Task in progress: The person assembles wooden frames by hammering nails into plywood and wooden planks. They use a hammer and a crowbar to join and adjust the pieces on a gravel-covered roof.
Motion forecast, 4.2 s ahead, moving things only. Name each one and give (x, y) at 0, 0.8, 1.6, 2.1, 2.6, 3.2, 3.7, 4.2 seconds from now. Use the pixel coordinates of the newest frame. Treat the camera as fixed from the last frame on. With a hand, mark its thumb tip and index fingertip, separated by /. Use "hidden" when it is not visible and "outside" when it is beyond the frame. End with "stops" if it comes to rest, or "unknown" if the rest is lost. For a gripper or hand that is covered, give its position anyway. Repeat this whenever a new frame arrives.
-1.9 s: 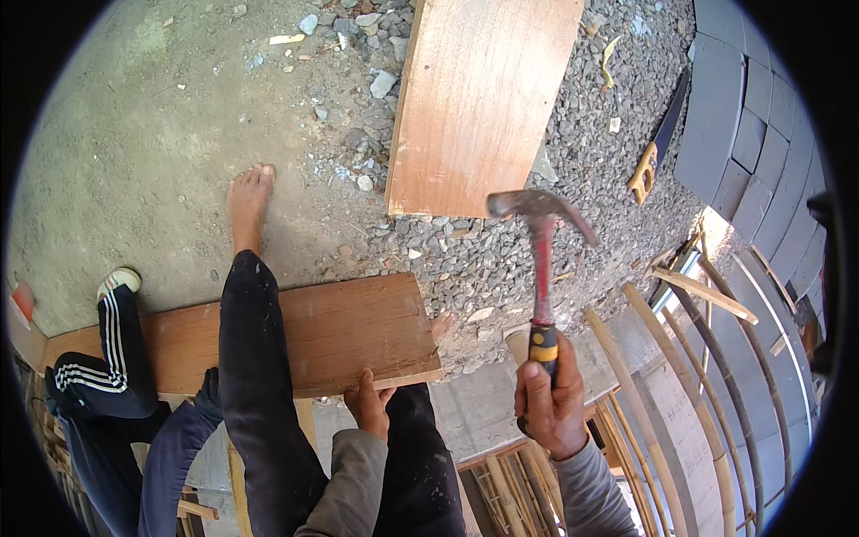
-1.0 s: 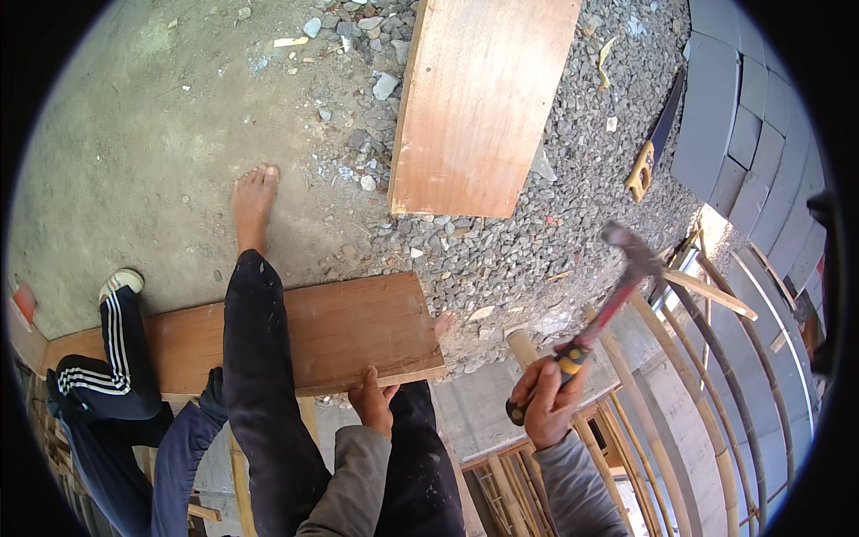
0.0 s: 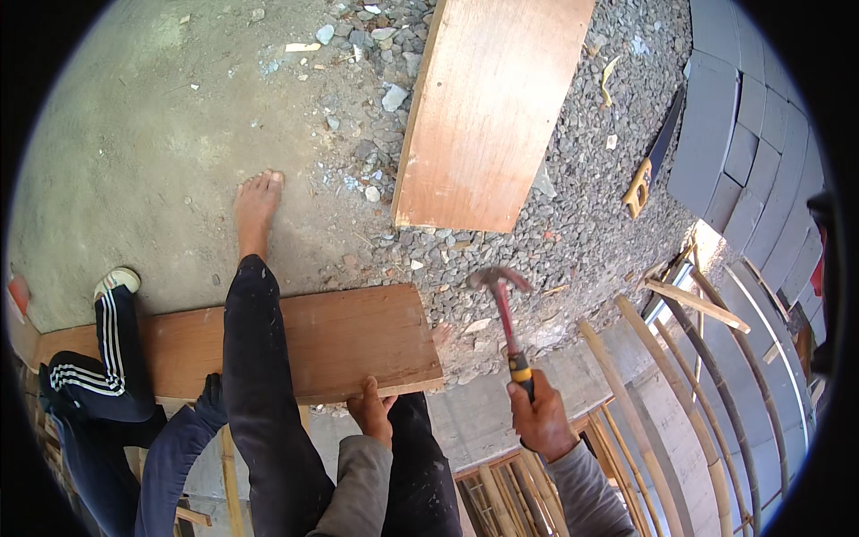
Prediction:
claw hammer with red shaft and black-yellow grip: (511, 341) (473, 359) (516, 268) (470, 317) (458, 342) (522, 260) (456, 294) (439, 298)
right hand: (508, 391)/(520, 389) (480, 402)/(496, 396) (492, 342)/(507, 311) (486, 346)/(499, 313) (473, 375)/(479, 341) (493, 343)/(510, 313) (462, 332)/(471, 311) (453, 329)/(460, 299)

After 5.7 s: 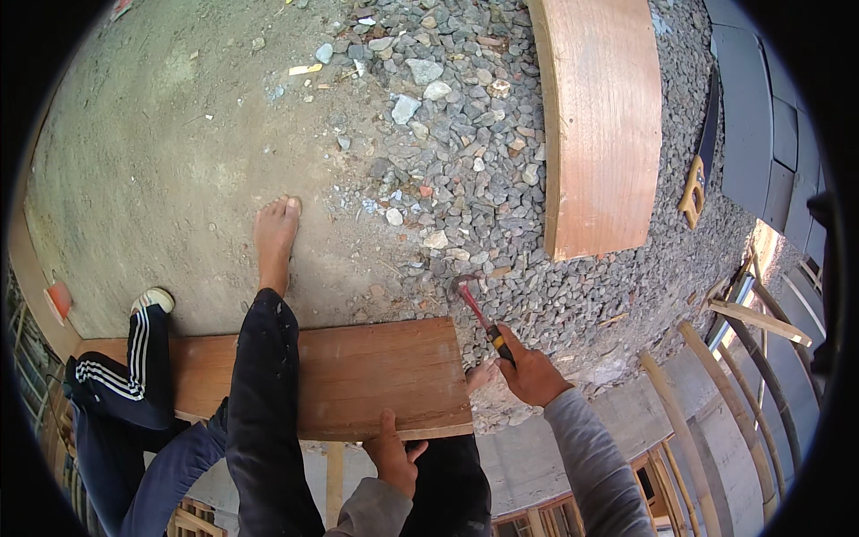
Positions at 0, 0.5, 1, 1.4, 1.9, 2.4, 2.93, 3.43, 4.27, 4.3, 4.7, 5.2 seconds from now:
claw hammer with red shaft and black-yellow grip: (485, 322) (490, 325) (496, 284) (487, 277) (525, 254) (497, 299) (488, 319) (535, 257) (531, 255) (524, 273) (524, 292) (488, 346)
left hand: (390, 413)/(384, 416) (401, 422)/(385, 416) (403, 425)/(382, 418) (403, 424)/(381, 416) (402, 427)/(383, 420) (404, 421)/(383, 415) (404, 425)/(382, 419) (402, 422)/(384, 416) (403, 430)/(380, 422) (403, 428)/(380, 421) unknown
right hand: (505, 363)/(508, 322) (501, 359)/(504, 318) (504, 336)/(511, 294) (494, 332)/(501, 290) (508, 331)/(527, 286) (504, 344)/(514, 300) (495, 351)/(498, 309) (520, 333)/(544, 289) (501, 337)/(529, 293) (496, 344)/(517, 300) (507, 351)/(523, 307) (495, 373)/(500, 330)

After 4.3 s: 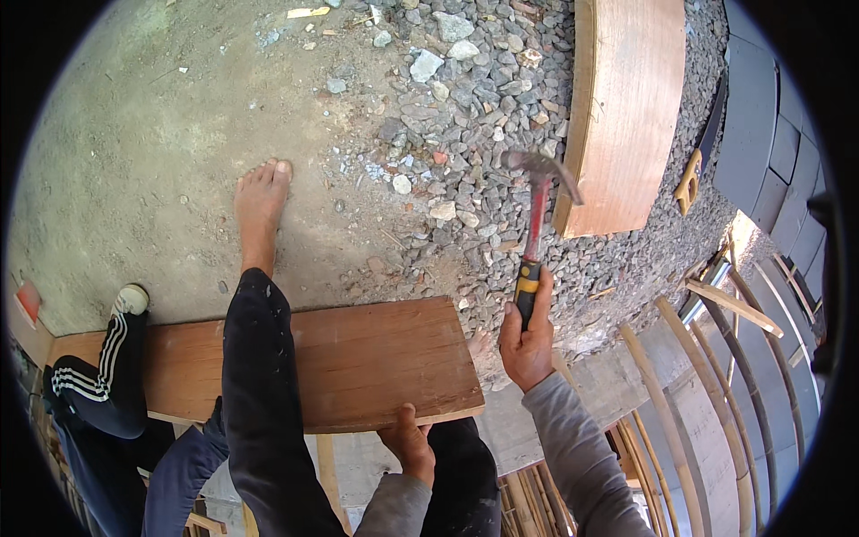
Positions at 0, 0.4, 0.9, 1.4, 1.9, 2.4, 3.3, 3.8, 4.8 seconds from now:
claw hammer with red shaft and black-yellow grip: (532, 244) (528, 263) (489, 316) (485, 306) (532, 261) (539, 217) (569, 219) (475, 309) (549, 285)
long reddish-brown wooden plank: (315, 369) (316, 368) (316, 367) (316, 367) (317, 367) (316, 367) (315, 368) (313, 367) (406, 377)
right hand: (511, 320)/(533, 275) (519, 326)/(536, 281) (503, 346)/(507, 302) (502, 341)/(503, 296) (534, 320)/(549, 278) (526, 315)/(549, 276) (526, 317)/(554, 276) (501, 352)/(509, 312) (438, 399)/(424, 389)

